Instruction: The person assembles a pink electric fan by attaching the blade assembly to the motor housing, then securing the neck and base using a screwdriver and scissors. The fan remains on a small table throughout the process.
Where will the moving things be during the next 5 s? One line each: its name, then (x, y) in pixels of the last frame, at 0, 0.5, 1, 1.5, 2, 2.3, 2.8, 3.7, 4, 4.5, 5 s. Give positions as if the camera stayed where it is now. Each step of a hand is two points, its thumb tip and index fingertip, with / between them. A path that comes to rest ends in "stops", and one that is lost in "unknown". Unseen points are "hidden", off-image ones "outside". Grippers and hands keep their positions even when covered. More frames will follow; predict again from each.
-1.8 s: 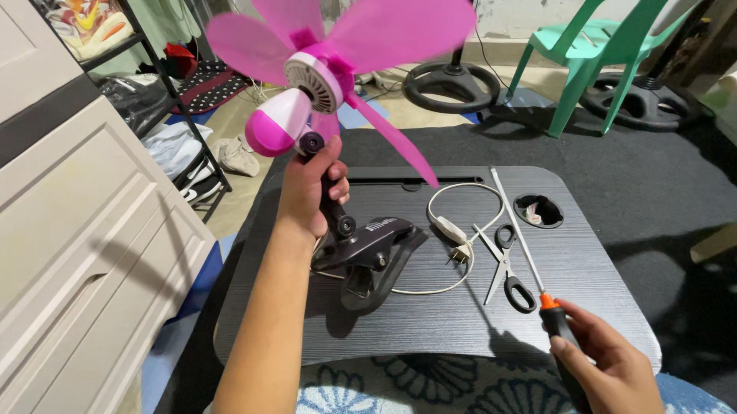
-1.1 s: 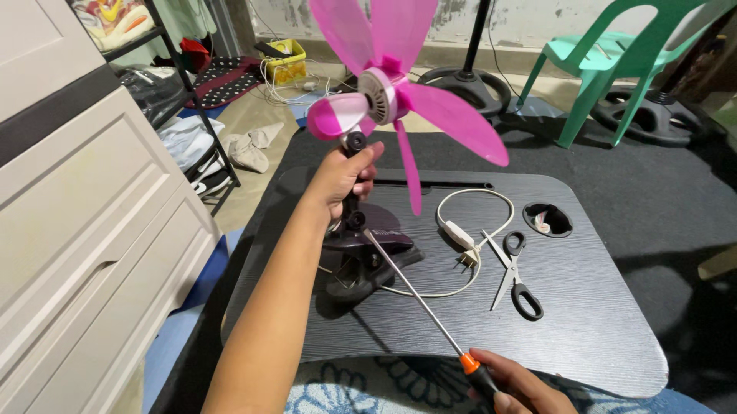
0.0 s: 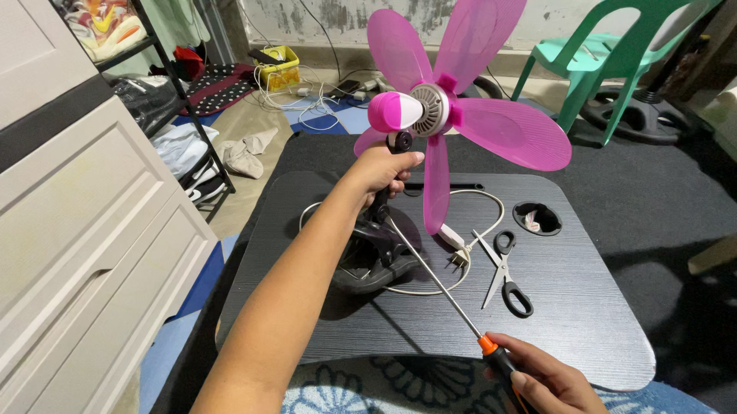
orange and black screwdriver: (474, 330) (468, 335) (452, 338) (443, 342) (448, 344) (445, 345) (437, 344) (438, 327) (427, 328) stops
left hand: (419, 157)/(407, 164) (421, 158)/(410, 167) (417, 170)/(405, 172) (418, 172)/(402, 175) (419, 170)/(405, 174) (418, 172)/(403, 179) (373, 206)/(368, 202) (377, 231)/(367, 198) stops
right hand: (517, 373)/(497, 336) (482, 397)/(485, 352) (470, 389)/(465, 354) (457, 391)/(457, 355) (453, 394)/(462, 354) (450, 393)/(459, 355) (454, 396)/(447, 356) (438, 377)/(447, 329) (428, 378)/(437, 343) (432, 374)/(436, 342) (426, 378)/(436, 339)

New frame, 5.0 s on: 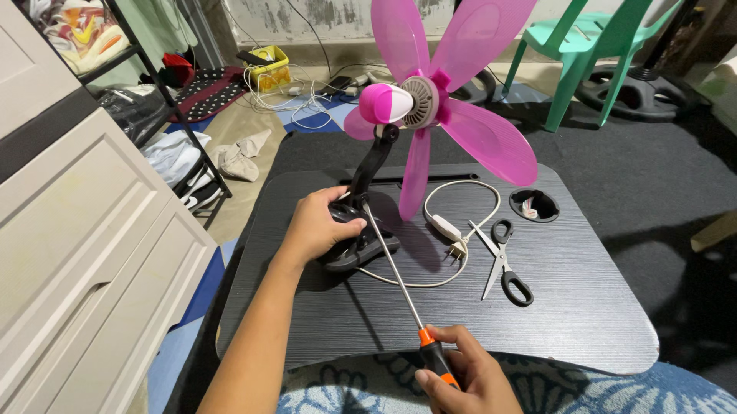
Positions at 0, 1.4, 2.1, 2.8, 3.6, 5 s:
pink clip fan: (403, 122) (357, 107) (368, 111) (378, 116) (372, 116) (382, 118)
orange and black screwdriver: (418, 321) (558, 251) (533, 265) stops
black-handled scissors: (501, 259) (501, 259) (499, 259) (504, 250) (399, 225) (401, 225)
left hand: (362, 227)/(353, 193) (346, 205)/(342, 188) (348, 211)/(339, 187) (351, 219)/(350, 198) (360, 218)/(356, 199) (366, 228)/(359, 204)
right hand: (418, 373)/(428, 333) (551, 287)/(559, 257) (490, 287)/(513, 274) (507, 274)/(517, 270) (413, 242)/(416, 231) (412, 238)/(414, 231)

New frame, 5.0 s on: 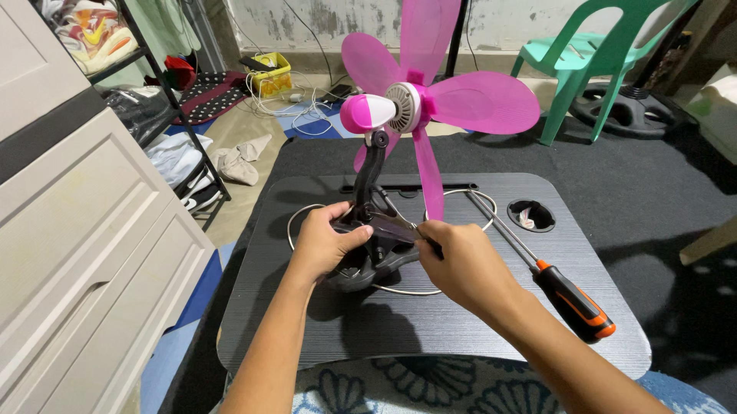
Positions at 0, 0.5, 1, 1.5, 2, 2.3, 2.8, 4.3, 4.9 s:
pink clip fan: (389, 127) (429, 179) (433, 185) (436, 189) (429, 186) (427, 183) (418, 179) (421, 185) (425, 189)
black-handled scissors: (408, 230) (409, 225) (398, 228) (404, 223) (411, 221) (408, 219) (405, 221) (420, 245) (416, 247)
left hand: (372, 233)/(364, 209) (371, 233)/(366, 208) (371, 235)/(369, 207) (376, 243)/(376, 212) (377, 257)/(379, 210) (379, 253)/(376, 203) (389, 254)/(380, 204) (390, 232)/(389, 222) (386, 249)/(381, 209)
right hand: (419, 243)/(420, 236) (428, 240)/(425, 229) (436, 248)/(431, 233) (430, 226)/(443, 228) (434, 224)/(437, 205) (430, 222)/(430, 202) (423, 221)/(422, 204) (444, 248)/(399, 279) (420, 242)/(423, 250)

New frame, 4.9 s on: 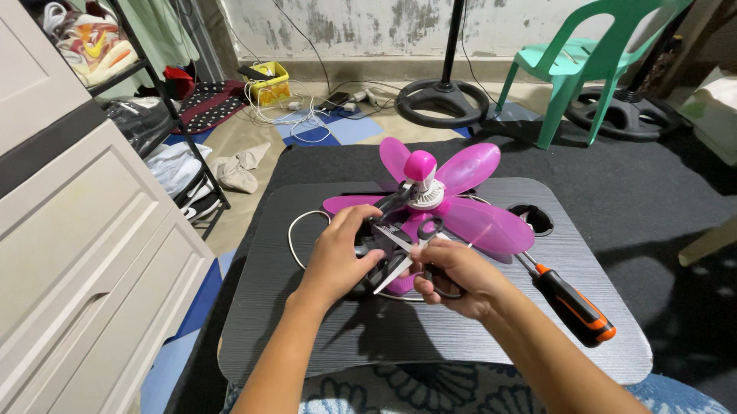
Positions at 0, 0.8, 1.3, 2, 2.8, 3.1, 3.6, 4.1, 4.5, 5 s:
black-handled scissors: (411, 253) (398, 239) (413, 251) (418, 254) (422, 245) (414, 252) (420, 247) (419, 250) (416, 252) (412, 253)
left hand: (381, 255)/(376, 216) (376, 234)/(383, 226) (383, 234)/(380, 231) (385, 236)/(381, 234) (364, 240)/(361, 211) stops
right hand: (414, 248)/(417, 255) (421, 262)/(409, 245) (427, 269)/(440, 234) (465, 233)/(436, 269) (433, 259)/(426, 244) (428, 257)/(426, 239) (429, 255)/(426, 235) (427, 258)/(427, 233) (421, 261)/(421, 229) (426, 276)/(431, 272)

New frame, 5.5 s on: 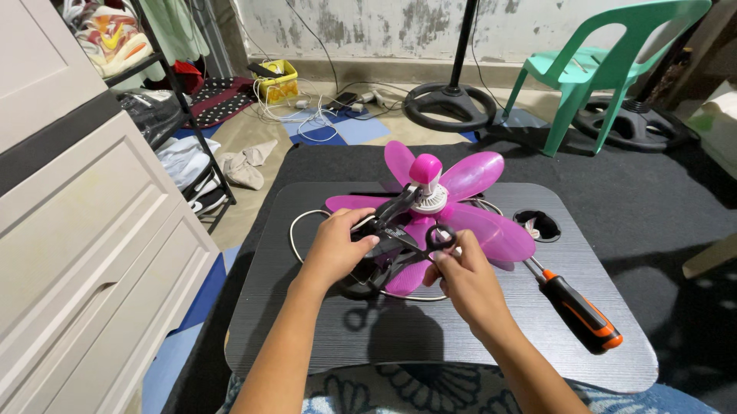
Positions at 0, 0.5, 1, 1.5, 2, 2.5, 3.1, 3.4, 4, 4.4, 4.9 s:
black-handled scissors: (423, 253) (425, 256) (420, 253) (431, 257) (424, 252) (425, 244) (434, 233) (428, 232) (428, 246) (430, 238) (424, 252)
left hand: (376, 240)/(372, 211) (377, 243)/(374, 209) (390, 236)/(386, 233) (386, 235)/(388, 232) (382, 236)/(386, 231) (377, 233)/(379, 227) (381, 235)/(370, 199) (380, 235)/(366, 207) stops
right hand: (437, 252)/(440, 250) (436, 259)/(427, 230) (440, 253)/(442, 245) (467, 261)/(464, 282) (448, 275)/(457, 264) (475, 254)/(473, 282) (473, 242)/(458, 231) (475, 244)/(473, 226) (479, 256)/(474, 244) (478, 244)/(478, 224) (469, 244)/(451, 241)

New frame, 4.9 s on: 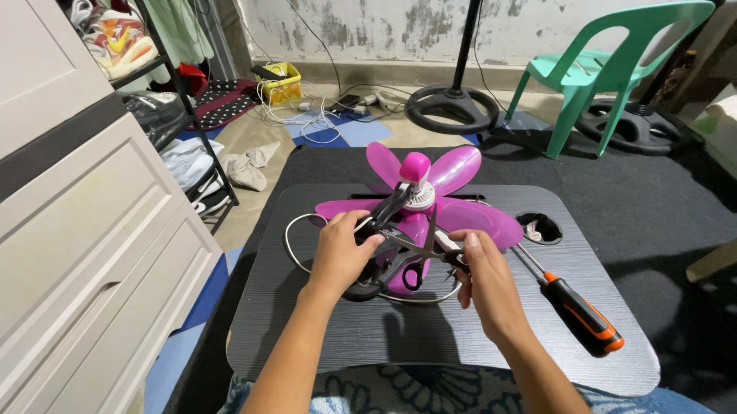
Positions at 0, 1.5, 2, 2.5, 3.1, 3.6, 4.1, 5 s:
black-handled scissors: (426, 253) (422, 255) (421, 255) (415, 267) (424, 249) (418, 269) (420, 260) (413, 275)
right hand: (471, 245)/(452, 242) (448, 256)/(452, 240) (454, 273)/(457, 249) (444, 273)/(432, 266) (456, 253)/(444, 249) (441, 295)/(442, 264) (446, 273)/(451, 253) (428, 300)/(427, 277)

